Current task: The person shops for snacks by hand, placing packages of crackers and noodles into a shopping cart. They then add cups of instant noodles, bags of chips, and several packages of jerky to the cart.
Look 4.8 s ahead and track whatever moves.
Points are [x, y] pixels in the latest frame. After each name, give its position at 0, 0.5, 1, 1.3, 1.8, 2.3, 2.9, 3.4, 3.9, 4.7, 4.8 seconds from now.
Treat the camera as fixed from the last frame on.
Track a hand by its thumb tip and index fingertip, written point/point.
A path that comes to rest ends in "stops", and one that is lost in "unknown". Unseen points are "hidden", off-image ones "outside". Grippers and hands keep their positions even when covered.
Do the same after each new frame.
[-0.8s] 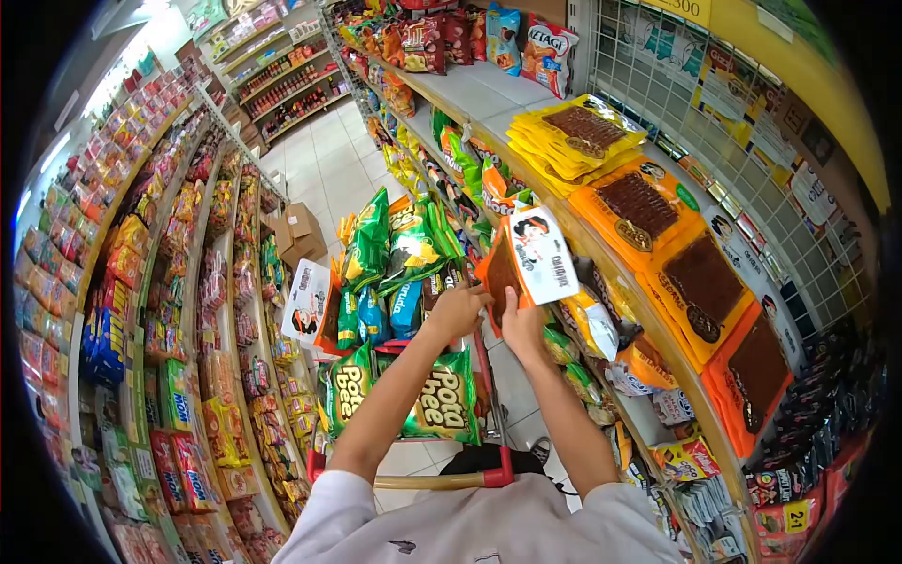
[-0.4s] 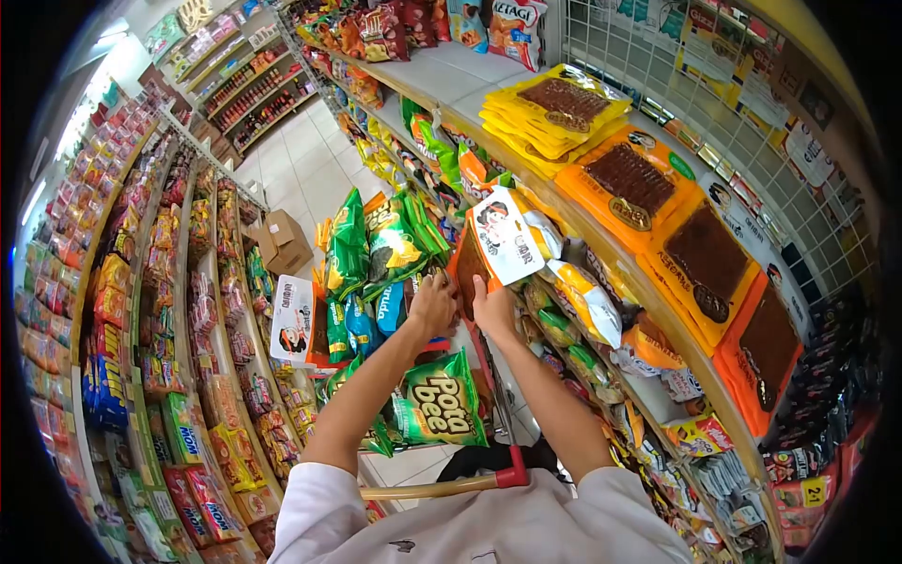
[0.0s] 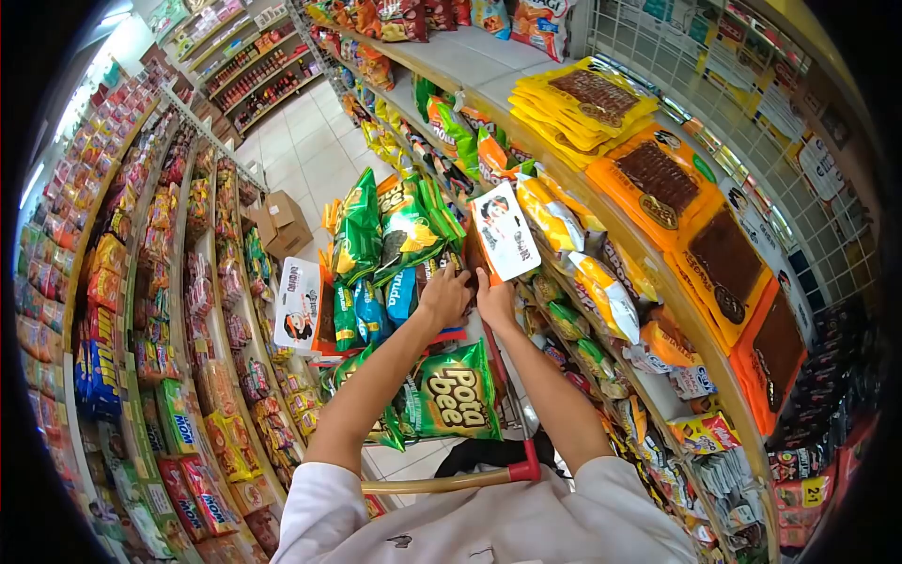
orange jerky package with white header: [495, 244] [484, 253] [485, 266] [492, 272] stops
orange jerky package with white header: [774, 351] [774, 351] [774, 351] [774, 351] [778, 350] [775, 349] [545, 376] [520, 385] [491, 252] [485, 246] [488, 244]
left hand: [462, 319]/[463, 295] [459, 319]/[462, 298] [459, 309]/[461, 287] [471, 301]/[468, 282] [528, 364]/[524, 347] [551, 397]/[554, 374] [457, 406]/[526, 368] [462, 408]/[473, 376] [358, 382]/[357, 364] [329, 406]/[329, 396] [327, 404]/[327, 397]
right hand: [478, 268]/[484, 264] [473, 284]/[475, 273] [474, 300]/[480, 284] [492, 339]/[498, 332] [765, 390]/[780, 372] [808, 380]/[808, 374] [517, 476]/[521, 466] [544, 422]/[554, 376] [471, 281]/[486, 284] [470, 274]/[494, 282] [473, 269]/[494, 287]

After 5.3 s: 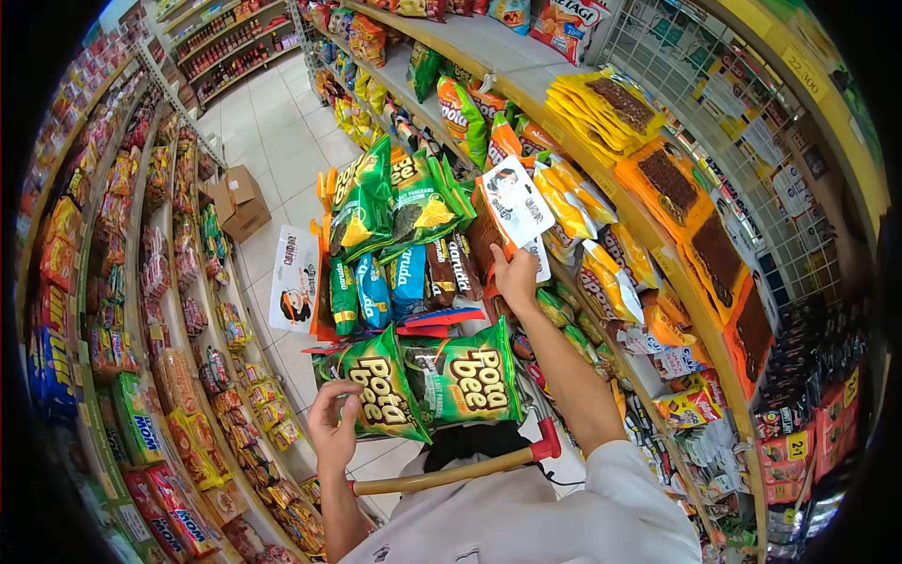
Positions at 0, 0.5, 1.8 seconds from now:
left hand: [355, 396]/[355, 388] [366, 393]/[367, 386] [314, 405]/[315, 400]
right hand: [493, 245]/[501, 259] [488, 261]/[494, 269] [505, 267]/[519, 268]

